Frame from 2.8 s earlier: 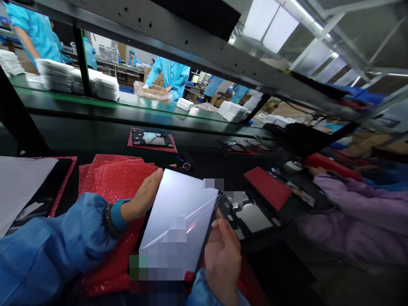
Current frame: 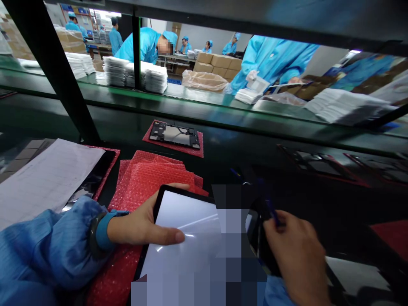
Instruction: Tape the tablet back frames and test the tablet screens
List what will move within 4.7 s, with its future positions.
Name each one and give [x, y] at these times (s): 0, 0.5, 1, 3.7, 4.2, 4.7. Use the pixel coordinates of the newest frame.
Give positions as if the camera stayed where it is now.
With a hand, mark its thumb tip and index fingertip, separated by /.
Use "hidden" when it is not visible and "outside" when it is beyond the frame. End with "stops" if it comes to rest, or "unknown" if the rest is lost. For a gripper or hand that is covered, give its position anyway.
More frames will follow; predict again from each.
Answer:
black tablet: [190, 253] [188, 251] [188, 255] [147, 217] [149, 220] [151, 223]
blue pen: [272, 212] [306, 263] [226, 262] outside [209, 262] [246, 277]
left hand: [184, 237]/[186, 189] [184, 238]/[184, 180] [157, 182]/[185, 186] [113, 166]/[130, 168] unknown
right hand: [269, 217]/[269, 214] [281, 251]/[312, 274] [222, 254]/[222, 262] outside/[139, 277] [206, 246]/[205, 232] [235, 253]/[230, 230]

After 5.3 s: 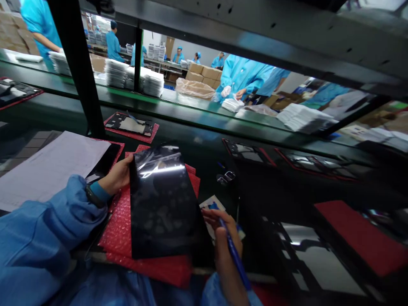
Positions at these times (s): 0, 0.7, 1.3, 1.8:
black tablet: [163, 202] [158, 212] [161, 210] [155, 217]
blue pen: [234, 253] [198, 251] [210, 249] [205, 255]
right hand: [217, 223]/[208, 212] [190, 223]/[183, 221] [191, 224]/[193, 225] [187, 227]/[190, 235]

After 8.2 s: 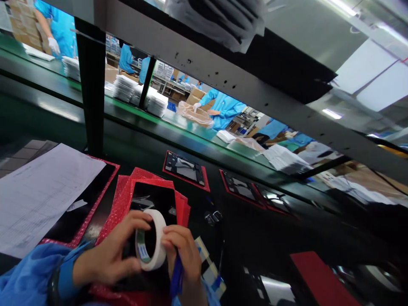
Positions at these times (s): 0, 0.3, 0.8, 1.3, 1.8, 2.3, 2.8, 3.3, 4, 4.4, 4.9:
blue pen: [177, 274] [168, 290] [199, 262] [166, 254] [143, 263] [151, 195] [184, 193] [171, 197] stops
roll of white masking tape: [150, 240] [136, 280] [146, 221] [148, 215] [148, 217] [115, 191] [120, 196] [126, 199] stops
small piece of masking tape: hidden hidden [160, 233] [151, 226] [152, 215] [152, 207] [153, 199] stops
left hand: [142, 265]/[155, 231] [147, 232]/[145, 253] [153, 238]/[147, 230] [150, 231]/[154, 229] [137, 207]/[134, 221] [117, 192]/[115, 193] [130, 203]/[124, 199] [133, 208]/[129, 203] stops
right hand: [166, 239]/[161, 239] [155, 253]/[149, 253] [187, 248]/[179, 224] [161, 233]/[155, 219] [155, 227]/[154, 221] [148, 197]/[147, 192] [189, 183]/[170, 187] [163, 186]/[159, 195] stops

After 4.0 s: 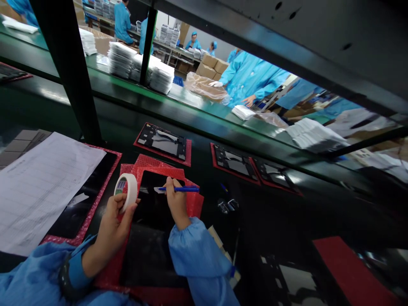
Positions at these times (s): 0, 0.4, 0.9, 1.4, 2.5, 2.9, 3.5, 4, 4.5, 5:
blue pen: [178, 189] [180, 189] [179, 189] [181, 189] [205, 211] [211, 234] [247, 230] [229, 231] [209, 232] [209, 232]
roll of white masking tape: [126, 193] [126, 193] [127, 194] [127, 194] [124, 194] [133, 199] [134, 192] [171, 219] hidden hidden
left hand: [134, 204]/[130, 198] [135, 203]/[129, 198] [133, 204]/[129, 198] [134, 204]/[129, 198] [136, 210]/[132, 200] [143, 219]/[140, 208] [142, 216]/[142, 203] [166, 245]/[176, 236] [142, 202]/[140, 188] [143, 199]/[140, 187]
right hand: [170, 178]/[165, 188] [170, 178]/[165, 188] [170, 178]/[166, 189] [172, 178]/[167, 188] [197, 189]/[188, 188] [203, 227]/[200, 215] [246, 233]/[243, 223] [186, 229]/[178, 221] unknown

